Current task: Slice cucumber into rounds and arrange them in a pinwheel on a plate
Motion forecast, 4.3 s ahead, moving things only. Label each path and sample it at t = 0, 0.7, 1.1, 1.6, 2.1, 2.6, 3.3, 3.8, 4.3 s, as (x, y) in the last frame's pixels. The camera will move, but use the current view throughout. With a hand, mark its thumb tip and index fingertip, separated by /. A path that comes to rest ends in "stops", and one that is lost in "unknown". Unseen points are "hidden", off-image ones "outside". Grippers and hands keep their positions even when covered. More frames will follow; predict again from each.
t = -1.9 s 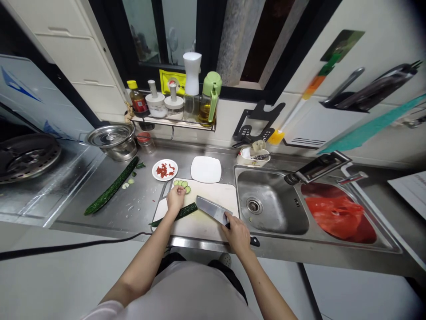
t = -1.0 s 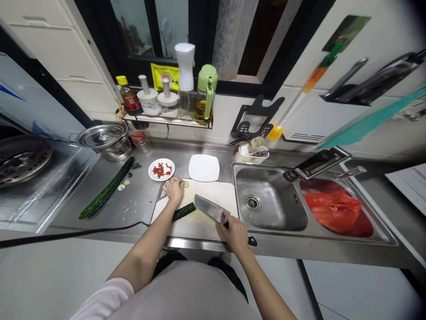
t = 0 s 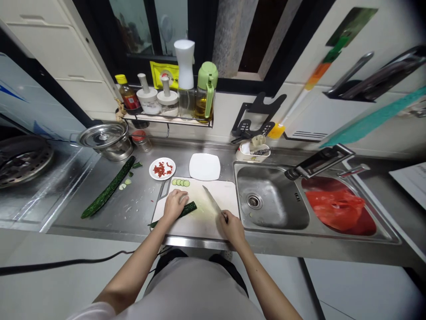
kitchen knife with black handle: (217, 208) (211, 209) (203, 211) (202, 210) (200, 210) (201, 211) (198, 209) (202, 217) (198, 210)
left hand: (187, 197)/(188, 194) (192, 211)/(192, 204) (191, 208)/(192, 204) stops
right hand: (222, 216)/(220, 215) (213, 215)/(213, 218) (206, 216)/(207, 219) (205, 216)/(206, 218) (205, 217)/(205, 218) (205, 219)/(204, 219) (204, 217)/(203, 218) (209, 226)/(206, 225) (204, 219)/(202, 218)

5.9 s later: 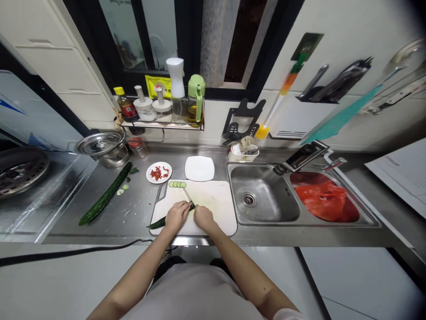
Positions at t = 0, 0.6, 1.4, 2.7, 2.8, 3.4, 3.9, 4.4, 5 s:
kitchen knife with black handle: (192, 205) (197, 212) (192, 203) (205, 208) (205, 209) (209, 209) stops
round cucumber slice: hidden hidden hidden (195, 198) (194, 198) (186, 191) (186, 184) stops
left hand: (189, 207)/(192, 204) (189, 207)/(192, 204) (188, 206)/(192, 203) (186, 198)/(185, 192) (190, 199)/(190, 192) (184, 190)/(183, 191) (185, 183)/(183, 186) (184, 182)/(183, 184) (171, 187)/(171, 186)
right hand: (198, 212)/(195, 210) (204, 220)/(202, 221) (197, 209)/(195, 208) (208, 217)/(209, 203) (207, 217)/(208, 203) (215, 219)/(215, 206) (219, 218)/(220, 206) (220, 217)/(220, 206) (216, 218)/(217, 209)

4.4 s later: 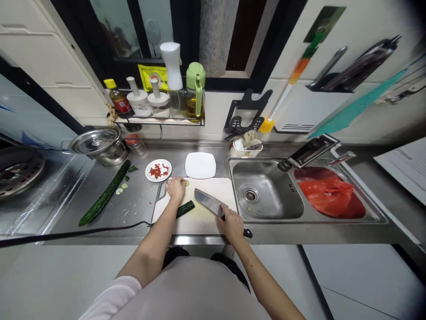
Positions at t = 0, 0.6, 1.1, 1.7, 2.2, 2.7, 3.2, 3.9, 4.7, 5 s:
kitchen knife with black handle: (215, 206) (212, 208) (210, 208) (207, 206) (198, 205) stops
partly sliced cucumber: (180, 212) (180, 212) (171, 218) (171, 216) (170, 212) stops
left hand: (185, 180)/(184, 182) (171, 186)/(171, 185) (181, 203)/(182, 202) (189, 207)/(190, 200) (188, 204)/(190, 199) stops
right hand: (222, 217)/(222, 205) (218, 218)/(219, 208) (216, 217)/(216, 208) (211, 212)/(209, 213) (203, 212)/(203, 213) (202, 212)/(201, 213) stops

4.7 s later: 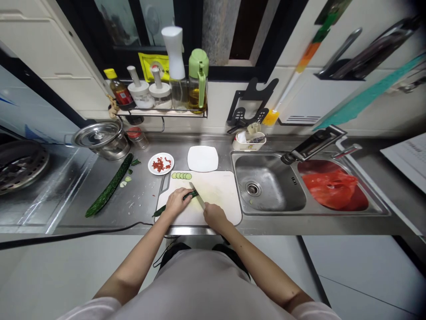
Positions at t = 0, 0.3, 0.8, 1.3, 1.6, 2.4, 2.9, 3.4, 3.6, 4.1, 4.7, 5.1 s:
kitchen knife with black handle: (200, 201) (200, 200) (201, 203) (202, 202) (209, 202) (206, 206) (208, 205) (214, 199) (208, 201) (201, 198) stops
round cucumber slice: hidden hidden hidden hidden (202, 193) (187, 187) (159, 182) (133, 178) stops
left hand: (191, 195)/(193, 191) (191, 196)/(194, 191) (190, 195)/(193, 191) (190, 195)/(193, 191) (188, 193)/(189, 187) (187, 187)/(188, 187) (139, 176)/(130, 172) (187, 192)/(186, 187) (185, 193)/(188, 190) (189, 197)/(191, 190) stops
right hand: (208, 210)/(206, 210) (206, 207)/(204, 207) (208, 210)/(206, 210) (209, 211)/(207, 210) (216, 211)/(213, 203) (212, 217)/(211, 203) (215, 214)/(214, 203) (217, 206)/(218, 207) (212, 207)/(212, 210) (205, 203)/(206, 205) stops

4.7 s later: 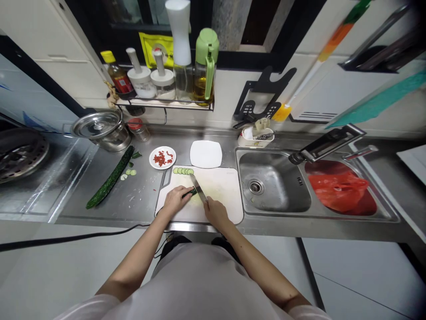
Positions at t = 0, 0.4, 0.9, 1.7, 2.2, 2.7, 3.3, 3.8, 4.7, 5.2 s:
kitchen knife with black handle: (202, 195) (201, 195) (202, 197) (202, 199) (200, 197) (201, 197) (201, 196) (205, 205) (202, 199) (206, 203)
right hand: (206, 201)/(206, 203) (206, 202)/(206, 203) (208, 205)/(207, 206) (209, 207)/(207, 207) (207, 204)/(205, 203) (208, 206)/(206, 204) (208, 205)/(205, 204) (214, 214)/(211, 212) (209, 208)/(205, 206) (212, 210)/(210, 211)

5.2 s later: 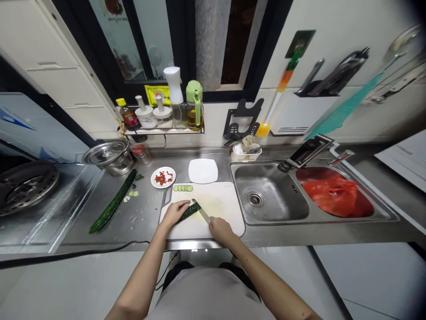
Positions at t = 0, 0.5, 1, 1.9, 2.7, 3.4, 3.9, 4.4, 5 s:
kitchen knife with black handle: (206, 217) (210, 209) (213, 214) (221, 212) (222, 212) (222, 211) (215, 210) (210, 212) (202, 212)
round cucumber slice: hidden (202, 197) (198, 201) (194, 194) (193, 188) stops
left hand: (188, 205)/(190, 202) (168, 196)/(169, 195) (194, 200)/(195, 194) (190, 195)/(190, 195) (190, 187)/(190, 188) (176, 198)/(177, 196) (187, 206)/(189, 205) (193, 208)/(194, 206) (192, 208)/(195, 207)
right hand: (212, 223)/(211, 225) (216, 221)/(214, 211) (219, 225)/(215, 211) (229, 224)/(226, 212) (228, 223)/(226, 211) (225, 218)/(224, 215) (218, 215)/(216, 219) (213, 217)/(211, 219) (207, 218)/(206, 218)

